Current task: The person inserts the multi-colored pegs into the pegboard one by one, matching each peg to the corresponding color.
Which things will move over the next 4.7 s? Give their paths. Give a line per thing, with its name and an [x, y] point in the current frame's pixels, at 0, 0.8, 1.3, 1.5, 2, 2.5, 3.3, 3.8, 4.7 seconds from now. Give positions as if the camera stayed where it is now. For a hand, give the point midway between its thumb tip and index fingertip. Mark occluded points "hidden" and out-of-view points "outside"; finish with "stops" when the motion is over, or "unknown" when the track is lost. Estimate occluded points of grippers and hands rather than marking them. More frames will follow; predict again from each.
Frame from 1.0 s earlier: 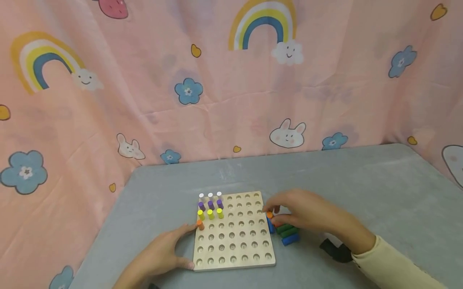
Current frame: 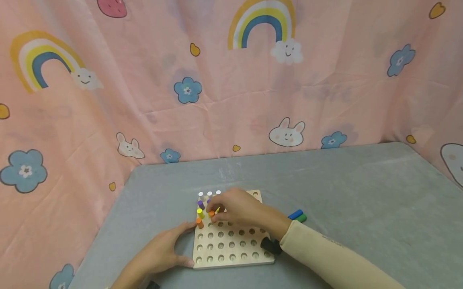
right hand: [217, 217] [213, 222] [214, 222] [223, 217] [280, 224] [283, 220] [289, 221] stops

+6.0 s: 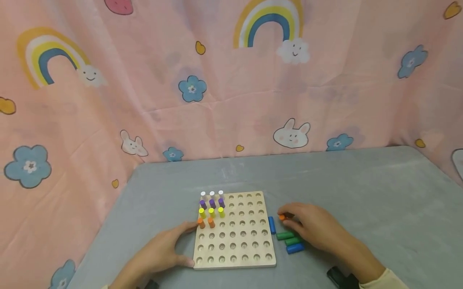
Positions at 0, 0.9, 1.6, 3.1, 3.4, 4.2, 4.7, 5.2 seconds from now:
orange peg: [283, 218] [276, 211] [223, 215] [222, 222] stops
blue peg: [295, 248] [295, 248] [295, 248] [295, 248] [295, 248] [293, 247] [290, 240] [291, 237]
right hand: [286, 219] [278, 214] [227, 217] [265, 219] [284, 227] [293, 249] [291, 241] [293, 240]

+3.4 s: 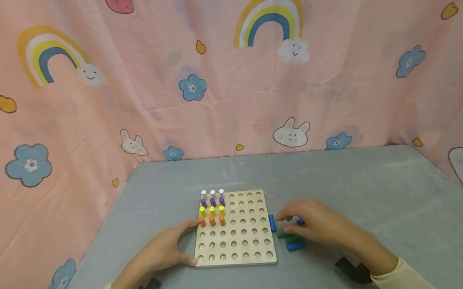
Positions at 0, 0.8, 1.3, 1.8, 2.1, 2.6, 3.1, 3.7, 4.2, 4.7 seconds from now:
blue peg: [296, 246] [294, 244] [290, 238] [291, 234] [293, 234] [293, 236] [257, 220] [214, 222] [199, 229] [201, 230]
right hand: [285, 225] [293, 246] [291, 238] [293, 238] [296, 237] [295, 238] [262, 223] [219, 222] [205, 231] [207, 231]

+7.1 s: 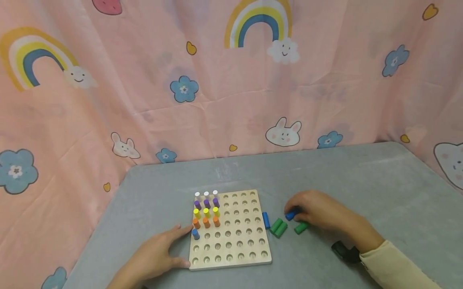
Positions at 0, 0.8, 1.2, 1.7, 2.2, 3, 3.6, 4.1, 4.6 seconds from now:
blue peg: [292, 214] [288, 210] [288, 209] [288, 210] [288, 210] [228, 220] [203, 229] [206, 231] [206, 233]
right hand: [296, 216] [291, 212] [292, 209] [293, 210] [291, 207] [232, 221] [208, 231] [211, 233] [241, 223]

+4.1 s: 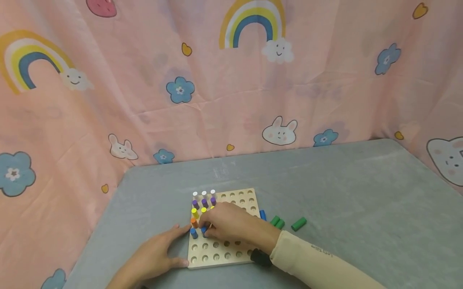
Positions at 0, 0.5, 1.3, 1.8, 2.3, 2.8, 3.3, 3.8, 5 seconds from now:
blue peg: [263, 216] [263, 217] [264, 218] [269, 215] [268, 216] [269, 212] [269, 208] [270, 206] [225, 215]
right hand: [209, 232] [239, 221] [266, 220] [271, 215] [272, 216] [273, 210] [274, 208] [274, 206] [229, 216]

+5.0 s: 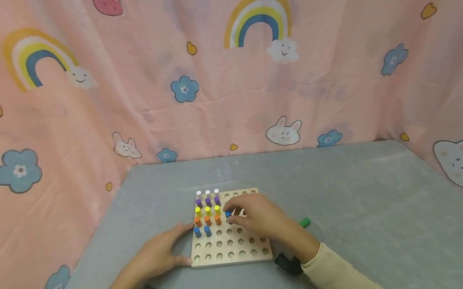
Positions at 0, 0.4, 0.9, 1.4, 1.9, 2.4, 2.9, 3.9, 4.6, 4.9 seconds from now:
blue peg: [229, 215] [217, 223] [217, 229] stops
green peg: [305, 223] [305, 223] [305, 223] [305, 223] [305, 223] [305, 223] [302, 225] [296, 213] [261, 214] [233, 225]
right hand: [233, 216] [221, 224] [222, 229] [253, 223] [290, 223] [300, 224] [303, 230] [298, 215] [265, 217] [238, 228]

